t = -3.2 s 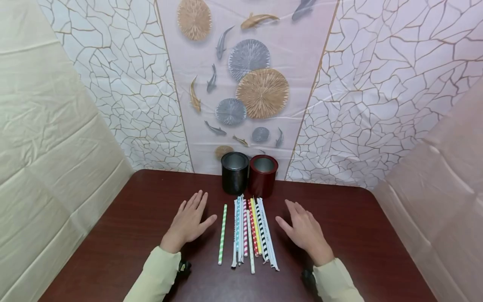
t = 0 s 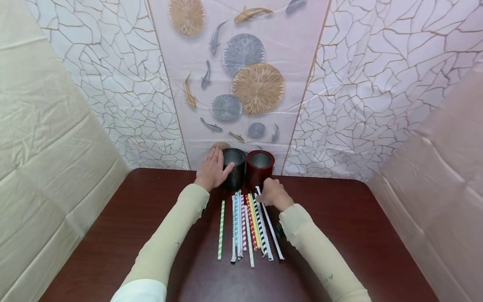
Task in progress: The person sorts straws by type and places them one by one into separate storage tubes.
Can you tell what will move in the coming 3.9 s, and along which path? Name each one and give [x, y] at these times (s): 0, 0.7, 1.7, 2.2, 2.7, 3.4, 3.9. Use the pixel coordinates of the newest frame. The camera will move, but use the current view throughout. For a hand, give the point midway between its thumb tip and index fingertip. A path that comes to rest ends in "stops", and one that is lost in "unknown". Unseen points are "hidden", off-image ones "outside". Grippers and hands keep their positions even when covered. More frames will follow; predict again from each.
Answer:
white paper-wrapped straw: [270, 223] [268, 193] [244, 131] [230, 159] stops
right hand: [265, 198] [264, 169] [254, 123] [247, 135] [258, 136] [273, 165] [272, 191]

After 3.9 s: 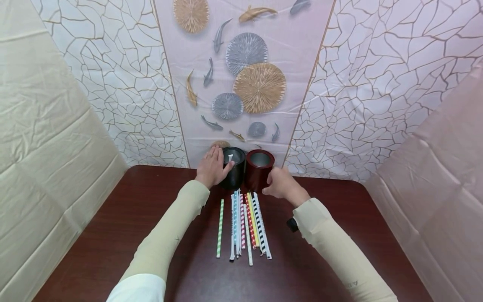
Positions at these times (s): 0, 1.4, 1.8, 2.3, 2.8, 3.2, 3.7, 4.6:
white paper-wrapped straw: [263, 226] [263, 226] [264, 225] [266, 225] [266, 224] [269, 224] [271, 219] [272, 181]
right hand: [272, 190] [266, 207] [266, 206] [265, 205] [264, 204] [266, 205] [268, 201] [272, 166]

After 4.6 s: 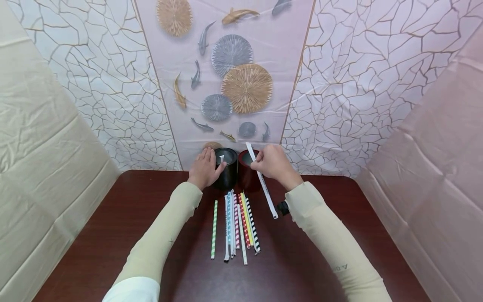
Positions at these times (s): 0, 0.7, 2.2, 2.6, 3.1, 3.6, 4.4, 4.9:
white paper-wrapped straw: [262, 180] [246, 146] [231, 152] [233, 156] stops
right hand: [262, 166] [250, 133] [237, 140] [244, 142] [256, 150] [255, 174] [254, 208] [251, 208]

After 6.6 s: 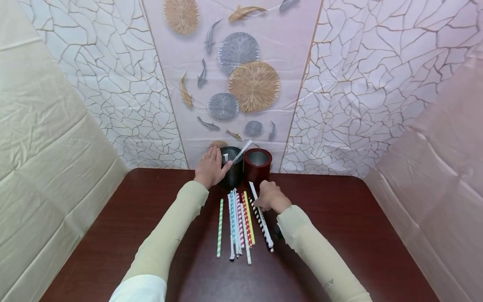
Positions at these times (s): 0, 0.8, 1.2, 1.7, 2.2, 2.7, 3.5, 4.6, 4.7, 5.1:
white paper-wrapped straw: [262, 215] [258, 198] [259, 179] [253, 150] [244, 122] [242, 111] [237, 143] [229, 155] stops
right hand: [262, 203] [259, 189] [262, 171] [257, 146] [247, 120] [244, 114] [241, 139] [250, 142] [249, 148] [248, 172]

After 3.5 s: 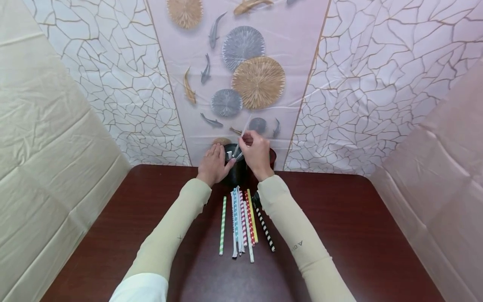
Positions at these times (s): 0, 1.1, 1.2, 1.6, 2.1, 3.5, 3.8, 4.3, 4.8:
white paper-wrapped straw: [241, 141] [233, 153] stops
right hand: [245, 136] [254, 140] [253, 146] [252, 170] [249, 204] [243, 207] stops

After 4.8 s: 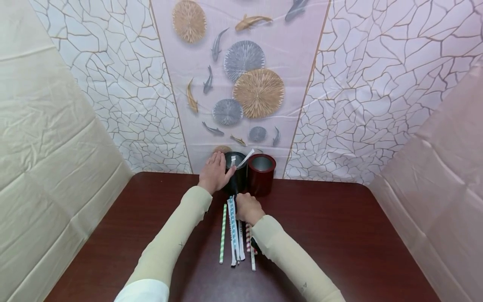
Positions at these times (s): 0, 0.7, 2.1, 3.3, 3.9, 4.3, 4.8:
white paper-wrapped straw: [240, 228] [241, 227] [257, 208] [249, 134] [251, 120] [247, 128] [243, 141]
right hand: [241, 210] [243, 210] [257, 194] [253, 125] [258, 117] [254, 127] [249, 138]

